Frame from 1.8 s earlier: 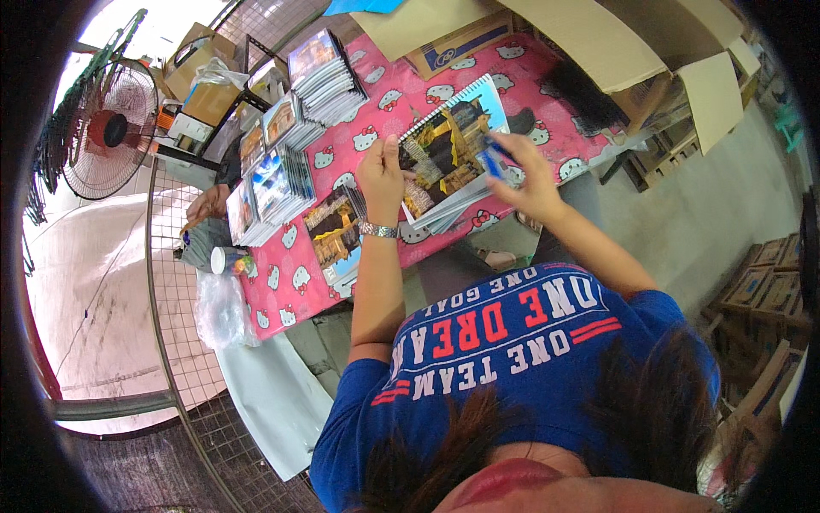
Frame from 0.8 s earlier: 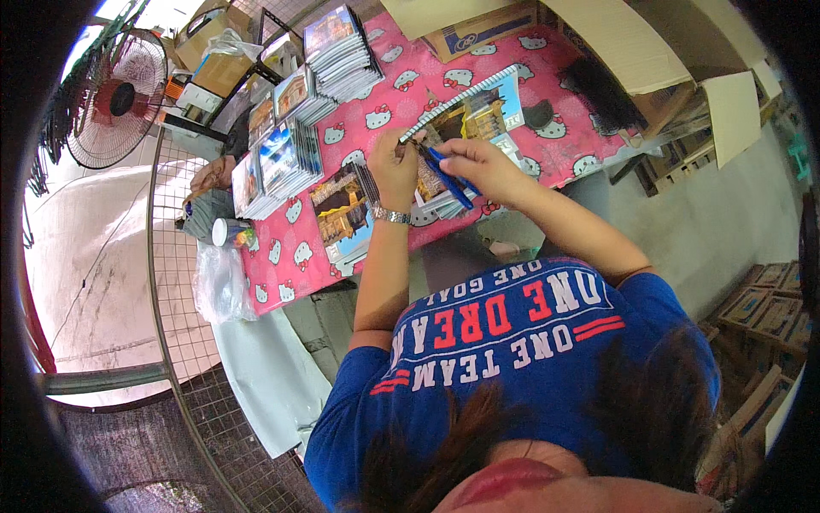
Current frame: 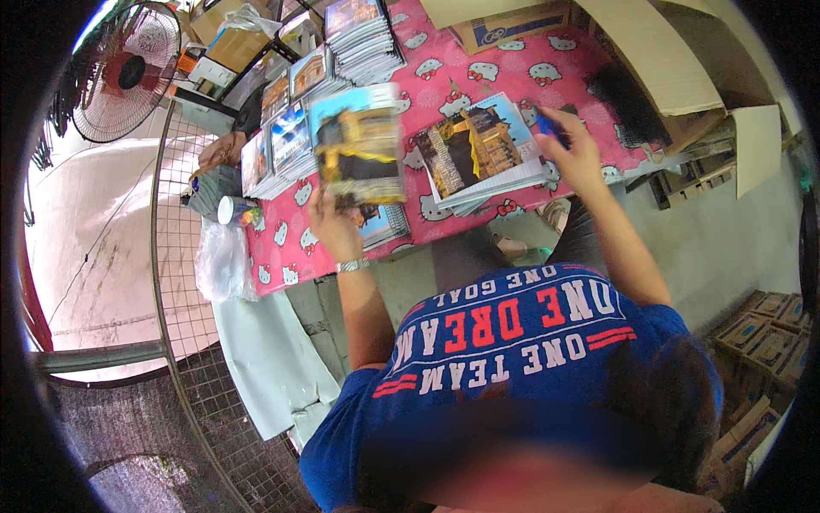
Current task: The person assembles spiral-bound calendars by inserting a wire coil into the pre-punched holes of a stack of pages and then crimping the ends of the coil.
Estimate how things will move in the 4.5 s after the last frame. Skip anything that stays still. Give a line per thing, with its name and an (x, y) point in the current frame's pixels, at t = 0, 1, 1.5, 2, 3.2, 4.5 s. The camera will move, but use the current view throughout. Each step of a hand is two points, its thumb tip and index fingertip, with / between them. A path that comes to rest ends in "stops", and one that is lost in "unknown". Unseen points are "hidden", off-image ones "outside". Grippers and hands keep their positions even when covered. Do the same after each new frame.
blue-handled pliers: (546, 124) (566, 170) stops
calendar with golden building cover: (359, 145) (364, 192) stops
black spiral coil: hidden hidden (582, 136) (570, 139) (505, 140) (516, 115)
left hand: (325, 190)/(321, 185) (431, 175)/(416, 155) (500, 183)/(499, 158) (472, 124)/(466, 103) (463, 123)/(458, 107) (476, 127)/(468, 101)
right hand: (539, 139)/(544, 111) (609, 96)/(608, 87) (579, 144)/(571, 134) (564, 147)/(559, 140) (507, 158)/(506, 130) (495, 106)/(489, 93)

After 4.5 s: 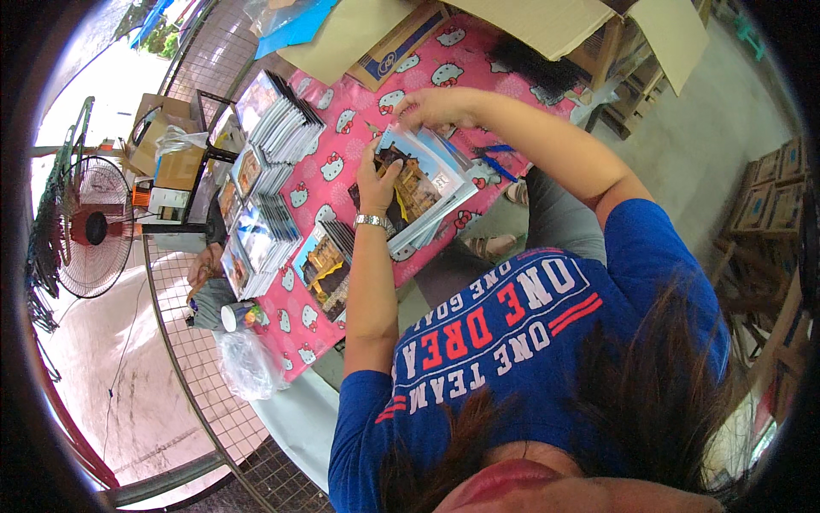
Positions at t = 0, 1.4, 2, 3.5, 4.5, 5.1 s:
dark green rubber pad: (477, 107) (477, 107) (477, 107) (463, 107) (439, 140) (431, 148)
calendar with golden building cover: (410, 180) (359, 192) (358, 190) (395, 179) (397, 178) (411, 181)
black spiral coil: (429, 132) (419, 142) (429, 148) (474, 156) (449, 170) (446, 171)
left hand: (400, 161)/(383, 140) (407, 169)/(398, 157) (408, 170)/(399, 158) (407, 175)/(404, 165) (428, 185)/(401, 166) (432, 184)/(397, 169)
right hand: (404, 135)/(397, 124) (439, 139)/(416, 137) (445, 140)/(406, 149) (455, 115)/(462, 96) (445, 144)/(414, 148) (427, 155)/(403, 160)

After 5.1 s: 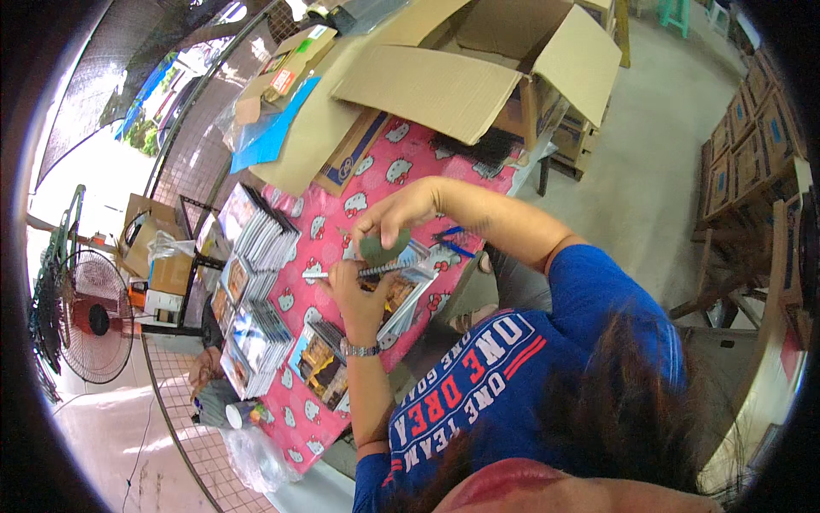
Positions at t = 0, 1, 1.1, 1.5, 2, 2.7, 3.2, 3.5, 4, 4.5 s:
blue-handled pliers: (450, 240) (450, 240) (450, 240) (450, 240) (450, 240) (441, 231) (328, 310) (342, 316) (423, 252) (439, 241)
dark green rubber pad: (382, 246) (359, 249) (357, 246) (340, 247) (335, 256) (412, 207) stops
calendar with golden building cover: (374, 276) (360, 273) (360, 277) (363, 280) (363, 279) (347, 275) (349, 263) (348, 272) (319, 360) (314, 359)
black spiral coil: (404, 262) (401, 248) (405, 252) (394, 252) (383, 254) (348, 234) (345, 237) (348, 242) (337, 344) (337, 346)
left hand: (395, 274)/(363, 267) (374, 273)/(346, 266) (374, 272)/(345, 263) (343, 279)/(329, 272) (344, 280)/(330, 273) (330, 279)/(328, 277) (330, 294)/(325, 286) (332, 295)/(323, 289) (295, 327)/(288, 324) (319, 361)/(298, 361)
right hand: (382, 252)/(365, 259) (371, 257)/(360, 253) (361, 253)/(348, 258) (345, 255)/(335, 261) (337, 261)/(336, 266) (461, 234)/(455, 208) (373, 312)/(343, 283) (374, 314)/(354, 296) (451, 241)/(439, 221) (464, 150)/(460, 141)

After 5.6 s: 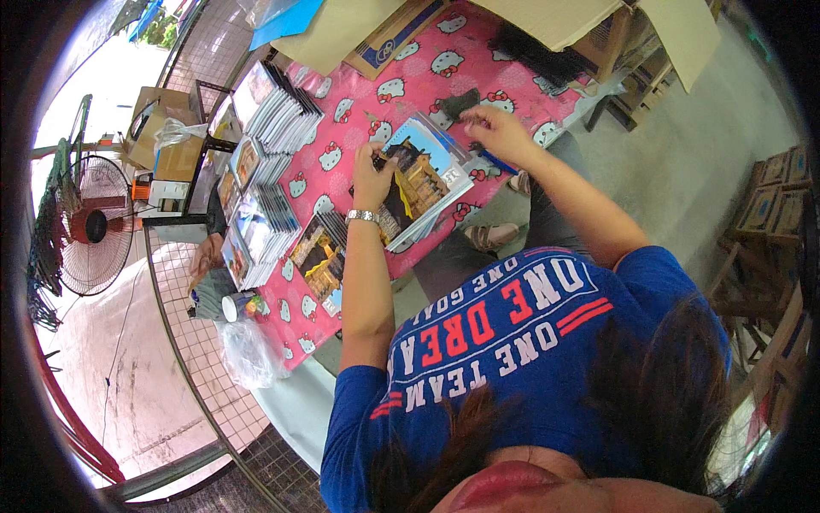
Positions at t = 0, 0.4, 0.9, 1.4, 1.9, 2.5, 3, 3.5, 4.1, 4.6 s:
dark green rubber pad: (457, 104) (457, 104) (457, 104) (457, 104) (457, 104) (457, 104) (457, 104) (454, 107) (450, 109) (451, 142)
calendar with golden building cover: (413, 180) (424, 178) (420, 182) (377, 214) (351, 222) (308, 213) (302, 226) (317, 214) (353, 210) (368, 209)
black spiral coil: (466, 119) (469, 166) (460, 158) (462, 150) (442, 142) (447, 137) (442, 137) (444, 139) (448, 177) (464, 173)
left hand: (395, 160)/(381, 145) (398, 156)/(390, 142) (390, 157)/(387, 148) (377, 157)/(374, 140) (393, 175)/(396, 156) (411, 164)/(397, 154) (414, 157)/(404, 144) (424, 158)/(422, 134) (429, 173)/(416, 163) (440, 179)/(414, 166)
right hand: (466, 129)/(465, 119) (462, 181)/(472, 186) (458, 176)/(451, 162) (466, 149)/(464, 154) (442, 164)/(428, 137) (455, 139)/(431, 136) (456, 138)/(429, 135) (444, 145)/(433, 126) (449, 118)/(462, 96) (455, 159)/(417, 152)

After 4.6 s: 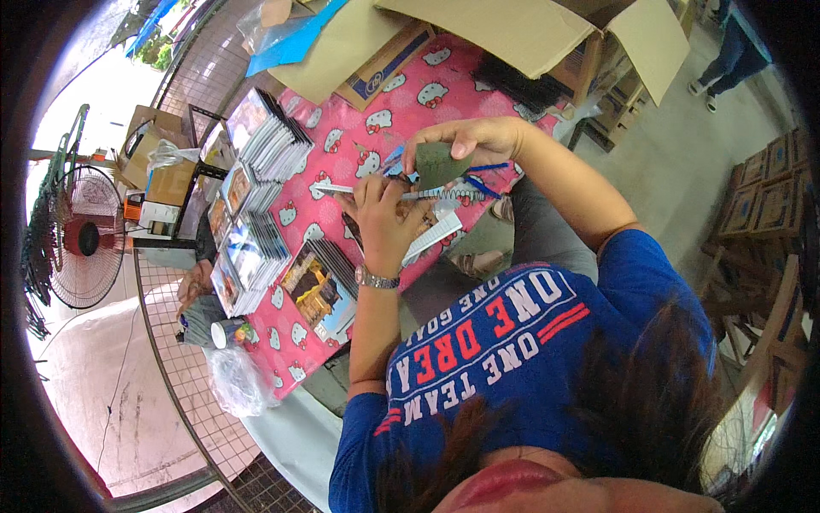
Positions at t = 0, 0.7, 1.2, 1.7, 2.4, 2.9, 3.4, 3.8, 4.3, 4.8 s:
blue-handled pliers: (482, 177) (482, 177) (482, 177) (482, 177) (482, 177) (482, 177) (482, 177) (435, 170) (368, 218) (415, 162)
dark green rubber pad: (439, 164) (424, 166) (396, 158) (400, 160) (372, 169) (369, 158) (452, 131) stops
calendar with golden building cover: (384, 199) (382, 189) (381, 194) (384, 193) (398, 191) (398, 194) (373, 179) (366, 177) (375, 177) (320, 224)
black spiral coil: (451, 195) (439, 183) (416, 183) (429, 175) (418, 172) (411, 173) (357, 153) (351, 154) (364, 152) (366, 214)
left hand: (429, 201)/(404, 189) (433, 198)/(403, 181) (402, 196)/(372, 178) (399, 190)/(368, 178) (372, 193)/(353, 181) (372, 193)/(352, 183) (340, 197)/(334, 192) (343, 193)/(339, 192) (352, 208)/(342, 197) (295, 273)/(288, 268)
right hand: (444, 180)/(407, 175) (445, 179)/(411, 172) (415, 173)/(389, 162) (408, 167)/(381, 165) (382, 162)/(358, 166) (371, 168)/(355, 172) (461, 159)/(457, 123) (456, 183)/(449, 146) (393, 229)/(367, 197) (427, 182)/(415, 154)

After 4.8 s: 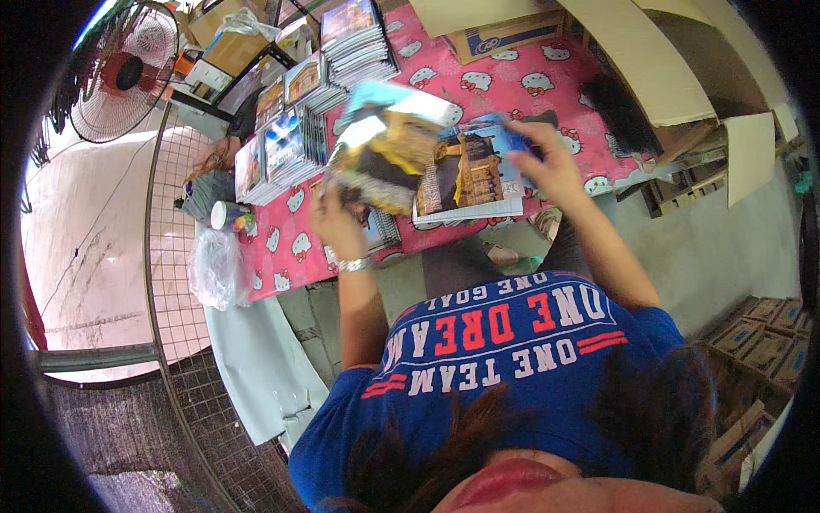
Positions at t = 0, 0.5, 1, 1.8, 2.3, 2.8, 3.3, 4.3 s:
blue-handled pliers: (515, 136) (571, 178) stops
calendar with golden building cover: (388, 147) (342, 214) (353, 203) stops
calendar with golden building cover: (466, 174) (466, 174) (471, 181) (495, 140) (505, 122) (499, 122) (495, 137) (492, 138)
black spiral coil: (433, 160) (365, 206) hidden hidden hidden hidden hidden hidden
black spiral coil: hidden hidden hidden hidden hidden (535, 124) (530, 135) (520, 134)
left hand: (335, 185)/(330, 177) (319, 249)/(312, 249) (364, 205)/(353, 193) (454, 151)/(429, 122) (480, 142)/(483, 130) (488, 141)/(480, 129) (492, 146)/(484, 133) (494, 145)/(487, 133)
right hand: (511, 160)/(512, 129) (534, 177)/(541, 184) (506, 199)/(507, 198) (478, 163)/(477, 141) (603, 114)/(605, 107) (531, 128)/(520, 111) (531, 139)/(523, 130) (529, 138)/(515, 122)

